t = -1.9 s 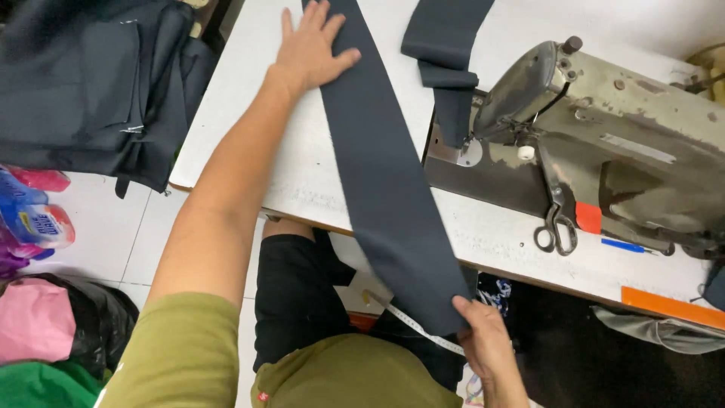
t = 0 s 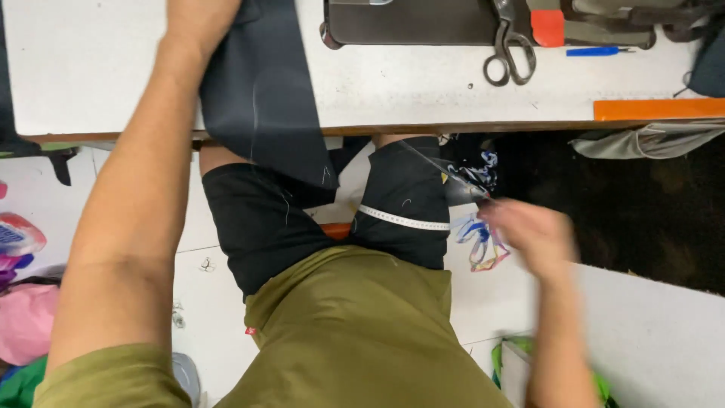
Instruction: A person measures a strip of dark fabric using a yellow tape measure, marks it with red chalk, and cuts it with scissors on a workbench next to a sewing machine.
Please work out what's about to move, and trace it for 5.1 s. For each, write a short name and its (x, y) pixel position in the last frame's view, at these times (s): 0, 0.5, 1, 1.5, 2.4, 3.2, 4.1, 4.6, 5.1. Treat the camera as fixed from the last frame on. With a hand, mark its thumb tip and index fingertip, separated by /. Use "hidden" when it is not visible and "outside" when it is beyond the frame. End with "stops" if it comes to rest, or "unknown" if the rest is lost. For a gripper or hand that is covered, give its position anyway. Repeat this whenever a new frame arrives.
long tapered dark fabric strip: hidden (257, 94) (324, 126) (334, 124) (331, 122) (355, 103) (352, 85) (334, 75) (332, 73)
right hand: (502, 219)/(492, 212) (450, 191)/(456, 163) (349, 157)/(344, 164) (372, 153)/(376, 119) (361, 158)/(359, 122) (378, 68)/(383, 13) (398, 86)/(398, 75) (375, 186)/(381, 205) (383, 130)/(373, 118)

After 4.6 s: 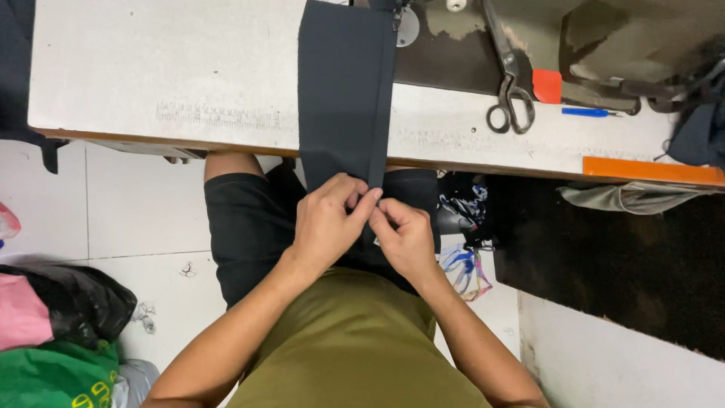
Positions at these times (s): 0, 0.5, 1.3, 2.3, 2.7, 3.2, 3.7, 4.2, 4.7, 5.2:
long tapered dark fabric strip: (344, 102) (343, 100) (356, 24) (350, 58) (352, 90) (353, 99) (360, 40) (366, 27) (358, 59) (355, 5)
left hand: (376, 193)/(366, 195) (370, 195)/(364, 203) (392, 108)/(387, 62) (374, 181)/(357, 174) (384, 214)/(373, 220) (381, 220)/(371, 228) (392, 131)/(377, 73) (397, 101)/(380, 33) (392, 54)/outside outside
right hand: (372, 210)/(376, 229) (387, 159)/(379, 147) (389, 148)/(386, 121) (396, 83)/(389, 51) (400, 138)/(374, 116) (383, 182)/(372, 169) (388, 172)/(378, 163) (398, 148)/(386, 126) (398, 113)/(382, 85) (396, 102)/(379, 71)

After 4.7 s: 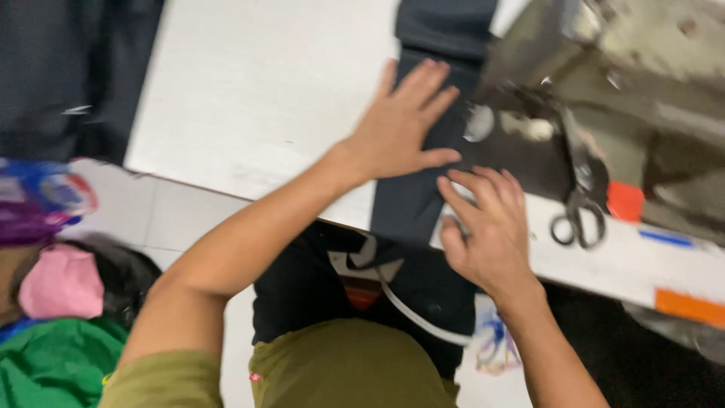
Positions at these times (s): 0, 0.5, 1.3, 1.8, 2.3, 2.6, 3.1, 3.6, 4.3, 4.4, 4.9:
long tapered dark fabric strip: (421, 153) (429, 98) (412, 163) (409, 206) (413, 200) (425, 146) (432, 146) (428, 128) (419, 179) (418, 183) (430, 158)
folded dark fabric strip: (444, 25) outside hidden hidden hidden hidden hidden hidden hidden hidden hidden
left hand: (456, 150)/(454, 91) outside (398, 277)/(386, 263) (416, 349)/(388, 358) (417, 347)/(387, 354) (440, 225)/(442, 175) (449, 192)/(449, 126) (440, 210)/(420, 199) (423, 303)/(408, 311) (422, 303)/(407, 310) (440, 226)/(437, 171)
right hand: (452, 217)/(440, 187) (452, 201)/(440, 168) (453, 206)/(436, 171) (436, 255)/(418, 243) (434, 262)/(420, 250) (433, 258)/(422, 247) (440, 250)/(433, 217) (451, 214)/(442, 176) (430, 257)/(416, 241) (431, 257)/(418, 245) (431, 255)/(422, 250)

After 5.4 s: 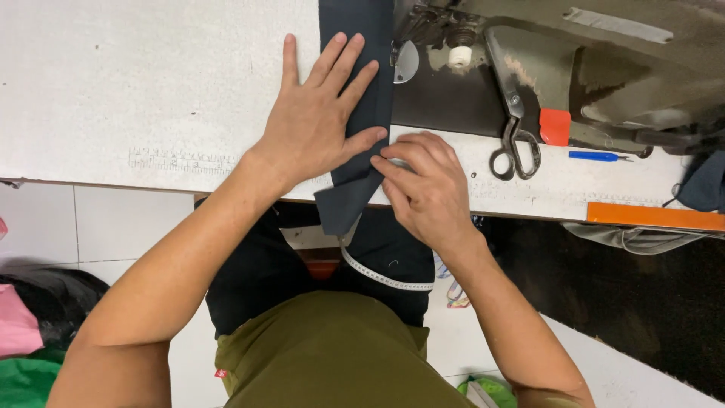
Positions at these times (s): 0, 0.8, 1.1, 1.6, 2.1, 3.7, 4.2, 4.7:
long tapered dark fabric strip: (365, 96) (355, 102) (355, 114) (358, 94) (362, 68) (370, 18) outside outside
left hand: (386, 131)/(377, 60) (377, 211)/(362, 220) (372, 217)/(359, 228) (367, 190)/(362, 159) (376, 173)/(362, 120) (380, 53)/outside unknown
right hand: (389, 167)/(374, 161) (382, 194)/(369, 176) (376, 217)/(366, 201) (366, 217)/(366, 198) (370, 204)/(376, 175) unknown

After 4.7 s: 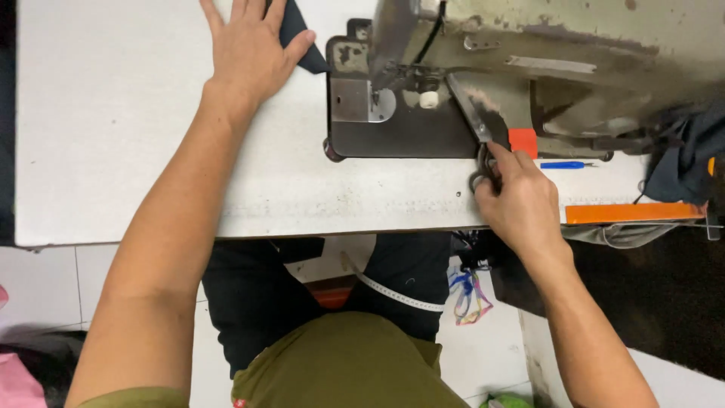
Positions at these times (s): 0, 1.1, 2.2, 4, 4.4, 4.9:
long tapered dark fabric strip: (299, 32) (249, 127) (321, 47) (345, 143) stops
metal tailor's scissors: (483, 138) (470, 165) stops
red tailor's chalk: (523, 142) hidden hidden (528, 146) (430, 304) (523, 278)
yellow and white tape measure: (394, 295) (394, 295) hidden (395, 292) (391, 312) (353, 245)
left hand: (301, 24)/outside (326, 302)/(332, 259) outside (368, 297)/(371, 273) (394, 326)/(393, 318) (205, 258)/(211, 258)
right hand: (488, 179)/(493, 140) (347, 239)/(350, 203) (314, 253)/(328, 208) (521, 145)/(537, 129) (412, 318)/(396, 283) (492, 285)/(492, 283)

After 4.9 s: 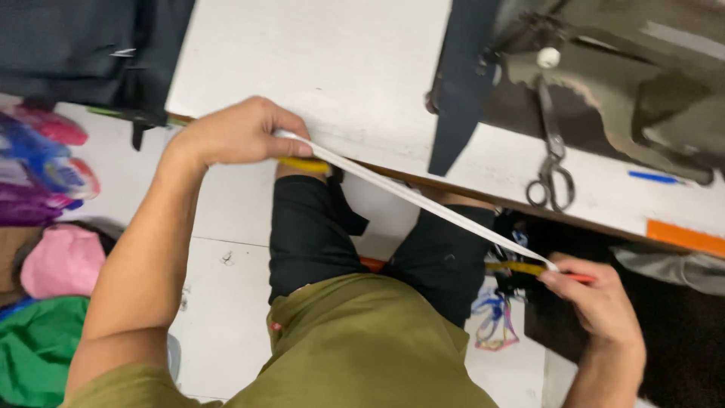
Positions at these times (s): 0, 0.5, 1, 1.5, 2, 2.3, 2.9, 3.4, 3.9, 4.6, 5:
long tapered dark fabric strip: (467, 74) (467, 74) (467, 74) (467, 74) (467, 74) (467, 74) (467, 74) (467, 74) (467, 74) (472, 110) (475, 99)
red tailor's chalk: (579, 278) (574, 282) (515, 193) (469, 150) (521, 138) (509, 133) (494, 125) (485, 121) (483, 117) (500, 151) (462, 204)
yellow and white tape measure: (419, 201) (373, 167) (375, 222) (375, 216) (406, 196) (382, 216) (386, 213) (394, 204) (403, 198) (441, 242) (371, 254)
left hand: (308, 152)/(310, 158) (198, 75)/(184, 90) (415, 116)/(427, 101) (433, 117)/(428, 119) (430, 113)/(429, 118) (429, 116)/(428, 119) (425, 118)/(422, 122) (425, 119)/(421, 123) (450, 85)/(441, 91) (428, 241)/(417, 241) (425, 124)/(421, 128)
right hand: (544, 278)/(544, 277) (548, 280)/(547, 273) (506, 197)/(501, 184) (468, 152)/(462, 150) (522, 138)/(518, 130) (509, 131)/(511, 126) (491, 123)/(494, 128) (484, 119)/(488, 125) (478, 120)/(488, 131) (494, 148)/(499, 149) (450, 203)/(458, 206)

